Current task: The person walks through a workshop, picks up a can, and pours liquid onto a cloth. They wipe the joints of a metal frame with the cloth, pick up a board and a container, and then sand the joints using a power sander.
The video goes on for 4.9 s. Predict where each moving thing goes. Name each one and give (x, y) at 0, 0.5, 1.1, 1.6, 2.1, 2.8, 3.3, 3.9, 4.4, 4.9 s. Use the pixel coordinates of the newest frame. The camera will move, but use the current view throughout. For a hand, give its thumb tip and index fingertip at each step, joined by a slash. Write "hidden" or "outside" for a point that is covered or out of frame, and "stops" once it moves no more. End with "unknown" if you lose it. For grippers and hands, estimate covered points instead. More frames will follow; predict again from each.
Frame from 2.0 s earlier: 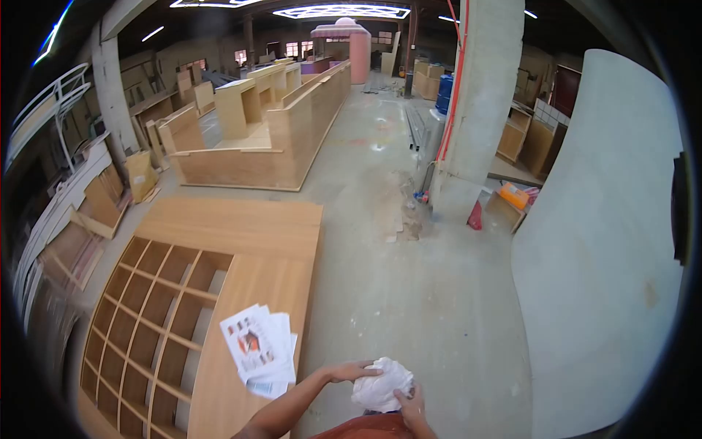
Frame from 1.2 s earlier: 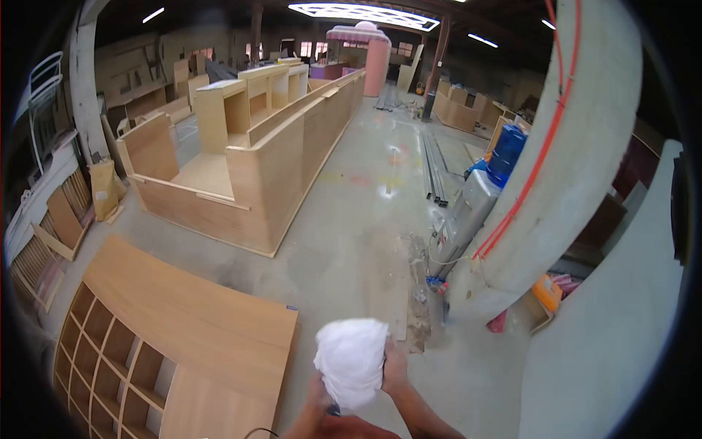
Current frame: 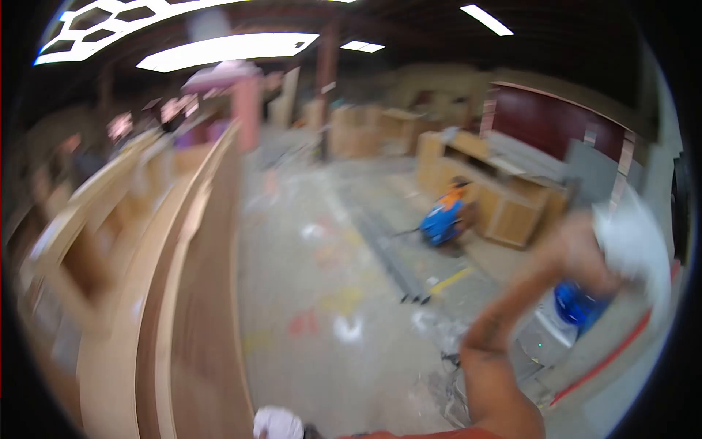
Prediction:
white cloth wad: (279, 424) (251, 292) (247, 206) (268, 178) (254, 161) (261, 148) (255, 143) (250, 139) (260, 122) (262, 132)
white cloth wad: (634, 247) (349, 24) (304, 143) (292, 186) (284, 127) hidden hidden (266, 100) (276, 115) (285, 128)
left hand: (273, 426)/(279, 420) (263, 265)/(270, 269) (248, 199)/(254, 205) (265, 175)/(265, 179) (249, 159)/(251, 161) (259, 145)/(260, 148) unknown
right hand: (638, 188)/(640, 165) (351, 93)/(354, 84) (320, 176)/(326, 180) (294, 182)/(292, 185) (288, 125)/(284, 124) (287, 100)/(287, 97) unknown

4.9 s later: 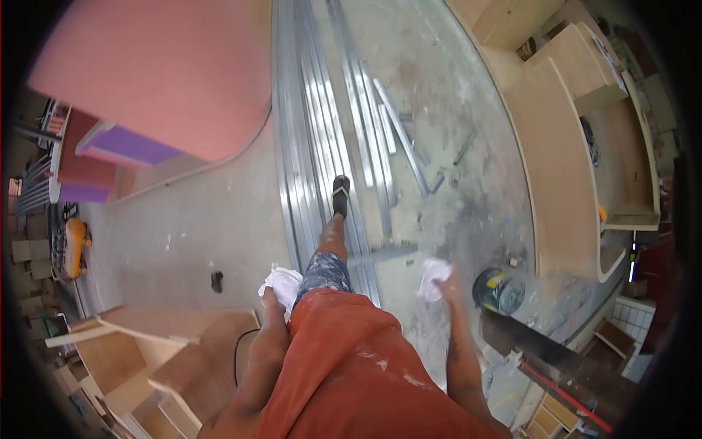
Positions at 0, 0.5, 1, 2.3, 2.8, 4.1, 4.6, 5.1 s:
white cloth wad: (283, 288) (365, 14) (361, 23) outside outside outside outside outside
white cloth wad: (434, 279) (475, 90) (473, 2) outside hidden outside outside outside
left hand: (269, 280)/(273, 278) (361, 4)/(359, 7) (354, 20)/(355, 25) outside outside outside outside outside
right hand: (434, 282)/(452, 265) (433, 174)/(439, 178) outside/(472, 3) outside outside outside outside outside

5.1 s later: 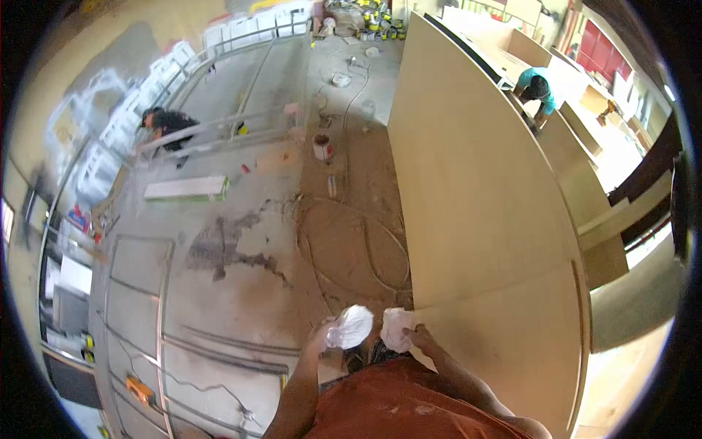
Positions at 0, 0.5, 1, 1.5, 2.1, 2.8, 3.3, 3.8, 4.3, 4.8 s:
white cloth wad: (350, 327) (363, 176) (349, 73) (370, 42) (361, 41) (382, 8) (382, 5) (367, 4) (359, 4) (340, 11)
white cloth wad: (397, 329) (387, 169) (354, 62) (378, 42) (390, 39) (399, 13) (383, 2) (371, 5) (364, 15) (346, 15)
left hand: (337, 319)/(341, 319) (351, 165)/(356, 169) (343, 68)/(350, 70) (366, 39)/(368, 43) (358, 38)/(358, 40) (378, 6)/(382, 8) (379, 5)/(380, 6) (364, 4)/(364, 5) (356, 4)/(355, 5) (337, 12)/(338, 12)
right hand: (402, 328)/(407, 324) (387, 167)/(386, 169) (354, 60)/(354, 67) (378, 40)/(378, 45) (390, 38)/(390, 40) (400, 12)/(400, 13) (384, 1)/(384, 3) (373, 3)/(371, 5) (362, 14)/(362, 16) (346, 16)/(346, 18)

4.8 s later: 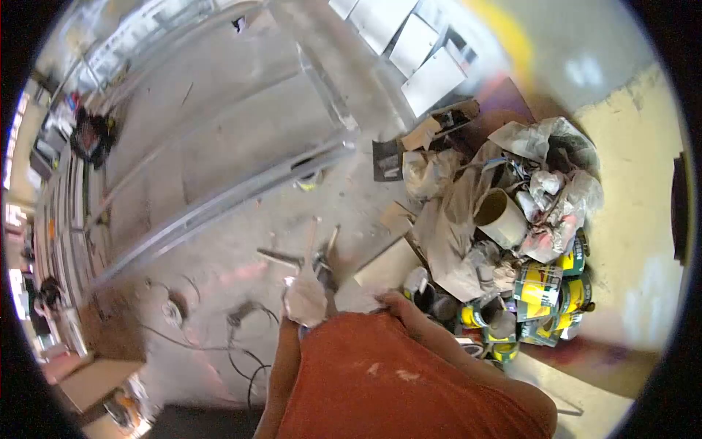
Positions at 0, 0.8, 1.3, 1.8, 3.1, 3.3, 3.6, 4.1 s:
white cloth wad: (305, 299) (343, 161) (360, 140) (368, 133) (394, 124) (413, 140) (413, 199) (393, 308)
white cloth wad: (434, 257) (439, 136) (455, 121) (472, 96) hidden hidden hidden hidden
left hand: (295, 288)/(311, 283) (335, 140)/(346, 148) (355, 126)/(363, 137) (363, 119)/(371, 131) (395, 113)/(397, 127) (414, 130)/(409, 144) (427, 193)/(419, 193) (408, 322)/(396, 327)
right hand: (372, 290)/(372, 287) (443, 137)/(441, 140) (459, 121)/(457, 123) (474, 97)/(473, 99) (411, 148)/(402, 148) (426, 140)/(416, 151) (415, 210)/(412, 212) (381, 319)/(386, 319)

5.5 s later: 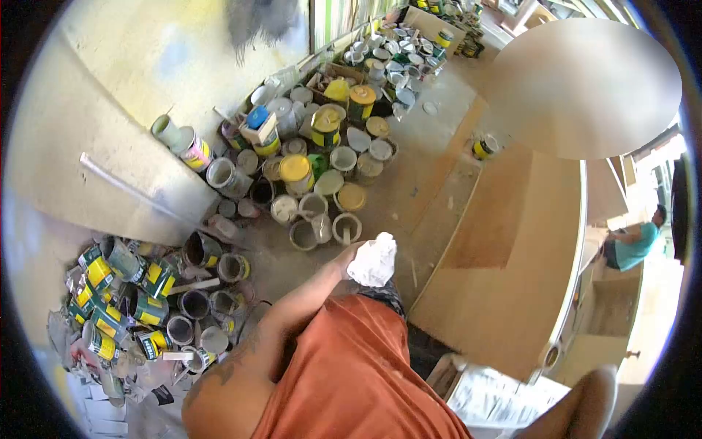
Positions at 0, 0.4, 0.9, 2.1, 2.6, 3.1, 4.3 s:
white cloth wad: (373, 261) (391, 165) (373, 173) (394, 109) (484, 102) (460, 87) (467, 51)
green and yellow can with gold top: (326, 125) (326, 125) (326, 125) (372, 116) (429, 102) (422, 59) (433, 18)
left hand: (371, 237)/(384, 241) (385, 149)/(390, 154) (367, 159)/(370, 166) (388, 96)/(381, 98) (436, 78)/(437, 75) (439, 33)/(433, 15) (457, 10)/outside

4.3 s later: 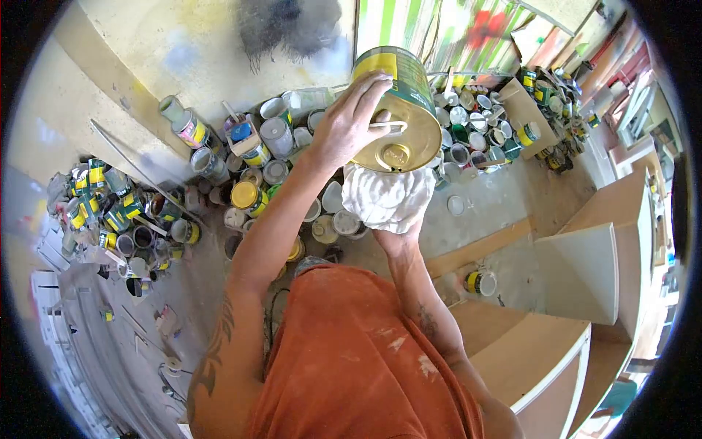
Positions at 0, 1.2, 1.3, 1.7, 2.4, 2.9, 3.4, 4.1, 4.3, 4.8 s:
white cloth wad: (387, 198) (364, 194) (361, 197) (368, 194) (368, 187) (362, 192) (416, 256) (370, 290) (370, 283) (367, 308)
green and yellow can with gold top: (395, 110) (380, 102) (386, 107) (406, 96) (363, 84) (323, 113) (302, 179) (304, 168) stops
left hand: (386, 113)/(389, 78) (364, 109)/(361, 79) (369, 115)/(368, 83) (390, 108)/(393, 79) (340, 91)/(335, 63) (298, 109)/(279, 76) (287, 171)/(267, 174) (299, 171)/(282, 173) (299, 174)/(284, 174) (330, 238)/(332, 239)
right hand: (420, 176)/(398, 159) (395, 163)/(370, 148) (392, 163)/(366, 148) (399, 164)/(372, 147) (398, 159)/(374, 144) (388, 171)/(361, 159) (435, 247)/(420, 233) (383, 286)/(378, 282) (385, 279)/(380, 275) (380, 325)/(384, 308)

